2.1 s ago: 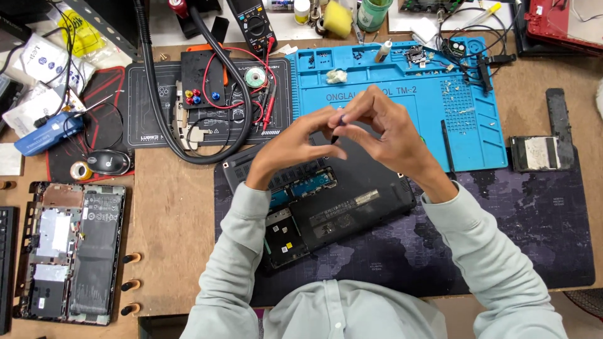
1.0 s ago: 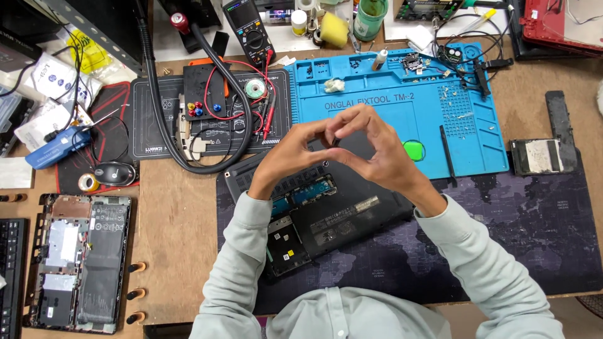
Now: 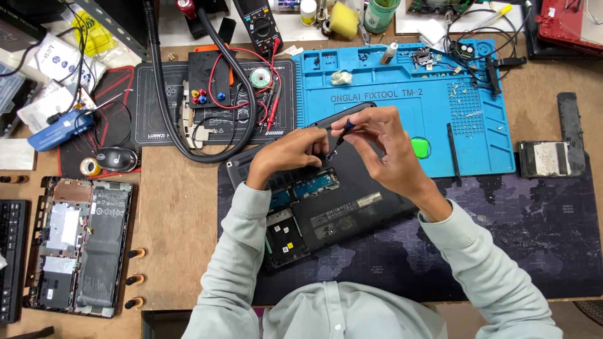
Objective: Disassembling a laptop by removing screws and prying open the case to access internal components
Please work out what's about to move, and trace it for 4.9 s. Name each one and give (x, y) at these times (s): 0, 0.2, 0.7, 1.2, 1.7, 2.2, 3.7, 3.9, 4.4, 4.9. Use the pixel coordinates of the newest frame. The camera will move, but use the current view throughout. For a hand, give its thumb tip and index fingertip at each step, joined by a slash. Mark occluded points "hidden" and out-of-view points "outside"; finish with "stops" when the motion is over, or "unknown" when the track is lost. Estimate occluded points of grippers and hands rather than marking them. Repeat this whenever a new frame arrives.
black laptop: (325, 192) (325, 192) (325, 192) (325, 192) (325, 192) (325, 192) (337, 173) (351, 170) (354, 158) (353, 161)
dark blue-handled screwdriver: (343, 134) (347, 133) (385, 108) (390, 95) (399, 90) (402, 109) (421, 200) (437, 150) (398, 95) (397, 91)
left hand: (320, 167)/(324, 152) (321, 165)/(325, 153) (327, 139)/(325, 136) (311, 72)/(310, 72) (312, 56)/(314, 54) (321, 78)/(319, 79) (310, 117)/(298, 120) (304, 131)/(291, 128) (302, 160)/(291, 167) (288, 141)/(270, 163)
right hand: (348, 134)/(354, 120) (353, 134)/(361, 118) (396, 104)/(421, 89) (394, 95)/(411, 80) (403, 93)/(419, 78) (395, 116)/(421, 100) (403, 198)/(389, 205) (419, 148)/(416, 158) (383, 106)/(386, 101) (394, 97)/(403, 104)

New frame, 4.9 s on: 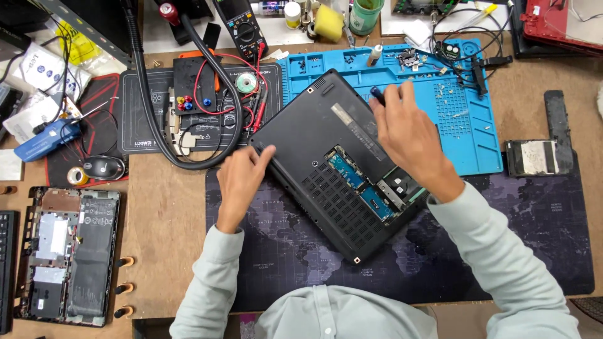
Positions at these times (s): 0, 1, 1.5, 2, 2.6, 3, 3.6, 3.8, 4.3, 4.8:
black laptop: (339, 165) (344, 165) (344, 164) (344, 164) (348, 163) (346, 164) (346, 164) (346, 164) (345, 165) (352, 186)
dark blue-handled screwdriver: (378, 95) (365, 183) (363, 188) (362, 190) (354, 180) (351, 180) (362, 193) (361, 191) (402, 137) (411, 144)
silver optical drive: hidden hidden hidden hidden (292, 90) (290, 89) (277, 92) (275, 93) (282, 101) (282, 101)
left hand: (272, 147)/(256, 169) (300, 101)/(288, 108) (297, 97)/(286, 109) (297, 98)/(286, 108) (297, 99)/(285, 105) (288, 95)/(285, 98) (271, 75)/(272, 76) (266, 72)/(268, 75) (262, 130)/(249, 133) (280, 142)/(266, 143)
right hand: (374, 102)/(385, 108) (368, 195)/(364, 182) (367, 201)/(360, 190) (364, 200)/(357, 190) (354, 188)/(349, 180) (354, 191)/(349, 180) (367, 200)/(369, 202) (368, 195)/(371, 201) (384, 149)/(402, 156) (388, 161)/(413, 166)

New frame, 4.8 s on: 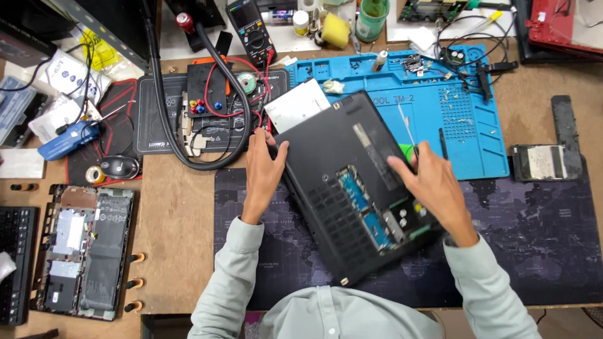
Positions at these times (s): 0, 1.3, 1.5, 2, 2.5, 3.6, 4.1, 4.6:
black laptop: (355, 186) (356, 199) (354, 199) (347, 200) (347, 200) (347, 200) (347, 200) (353, 201)
dark blue-handled screwdriver: (414, 145) (335, 103) (330, 99) (314, 67) (238, 126) (171, 216) (223, 180) (372, 147)
silver optical drive: (297, 105) (302, 110) (298, 108) (279, 73) (201, 135) (162, 203) (167, 202) (172, 200)
left hand: (286, 144)/(273, 144) (292, 133)/(286, 136) (297, 134)/(287, 132) (273, 98)/(264, 79) (193, 129)/(188, 132) (150, 185)/(143, 196) (174, 164)/(162, 164) (294, 172)/(273, 164)
right hand: (391, 162)/(416, 167) (332, 120)/(346, 118) (326, 117)/(342, 116) (307, 88)/(324, 89) (239, 143)/(254, 138) (171, 241)/(185, 228) (224, 199)/(240, 192) (361, 161)/(378, 162)

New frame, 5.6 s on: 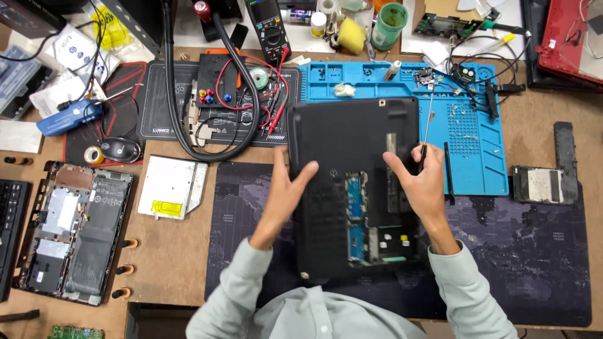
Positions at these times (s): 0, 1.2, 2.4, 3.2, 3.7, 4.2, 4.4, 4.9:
black laptop: (358, 188) (333, 120) (341, 132) (334, 152) (333, 160) (334, 151) (337, 135) (341, 126)
dark blue-handled screwdriver: (424, 147) (429, 171) (439, 150) stops
flat black pry tool: (449, 172) (449, 172) (505, 149) (523, 114) (479, 50) (481, 65) outside (554, 66)
left hand: (317, 162)/(291, 143) (378, 120)/(405, 67) (415, 127)/(418, 105) (414, 143)/(421, 129) (419, 150)/(423, 137) (423, 143)/(422, 124) (418, 127)/(418, 105) (416, 114)/(412, 91)
right hand: (386, 159)/(416, 166) (420, 164)/(410, 172) (493, 154)/(490, 150) (481, 115)/(472, 114) (453, 91)/(452, 90) (462, 82)/(460, 84) (550, 68)/(566, 56) (505, 76)/(515, 74)

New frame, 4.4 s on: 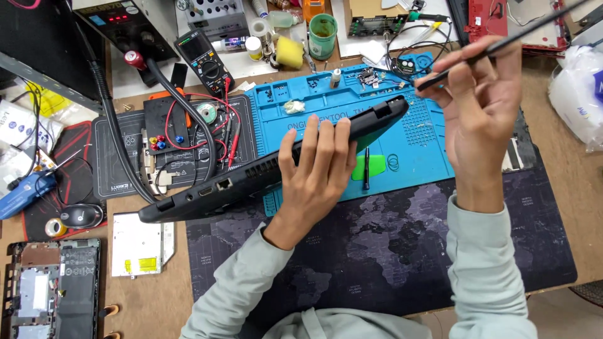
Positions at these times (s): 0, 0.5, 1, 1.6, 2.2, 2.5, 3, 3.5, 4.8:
black laptop: (275, 168) (276, 159) (270, 150) (264, 150) (265, 150) (266, 148) (266, 149) (264, 148) (259, 153)
dark blue-handled screwdriver: (367, 165) (367, 165) (367, 165) (367, 165) (367, 165) (367, 165) (422, 142) (404, 152) (404, 152)
flat black pry tool: (495, 47) (454, 64) (428, 82) (404, 109) (398, 132) (398, 132) (398, 132) (398, 131) (149, 125)
left hand: (353, 141)/(344, 123) (348, 129)/(336, 110) (346, 114)/(329, 97) (343, 106)/(323, 88) (344, 106)/(322, 86) (345, 108)/(324, 89) (348, 111)/(328, 93) (332, 122)/(323, 94) (220, 173)/(206, 159)
right hand: (450, 67)/(461, 54) (420, 76)/(430, 72) (385, 101)/(397, 98) (375, 123)/(379, 121) (372, 150)/(385, 139) (370, 162)/(373, 146) (432, 141)/(434, 131) (408, 144)/(409, 132) (207, 144)/(205, 135)

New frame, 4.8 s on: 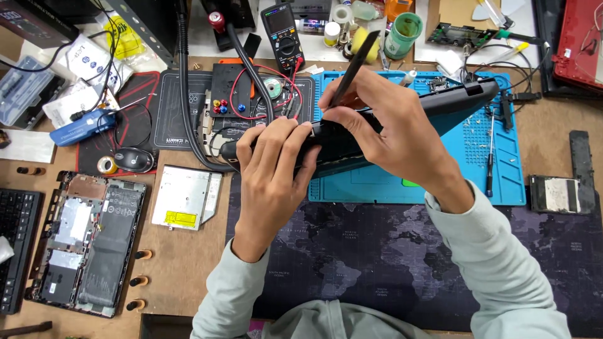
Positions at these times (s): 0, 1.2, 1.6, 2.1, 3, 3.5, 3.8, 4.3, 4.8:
black laptop: (363, 132) (367, 145) (371, 141) (370, 133) (356, 125) (355, 132) (354, 134) (376, 161) (376, 162)
flat black pry tool: (351, 72) (348, 68) (587, 74) hidden hidden (485, 144) stops
left hand: (316, 143)/(309, 127) (320, 141)/(310, 127) (326, 139)/(315, 124) (327, 124)/(316, 108) (286, 124)/(267, 105) (286, 110)/(267, 98) (287, 112)/(271, 110) (309, 146)/(291, 142) (311, 147)/(295, 139)
right hand: (327, 110)/(324, 102) (333, 87)/(337, 78) (523, 97)/(540, 84) (443, 161)/(454, 149) (427, 132)/(424, 127) (423, 146)/(420, 141) (428, 153)/(426, 149) (446, 162)/(447, 170) (445, 161)/(453, 172)

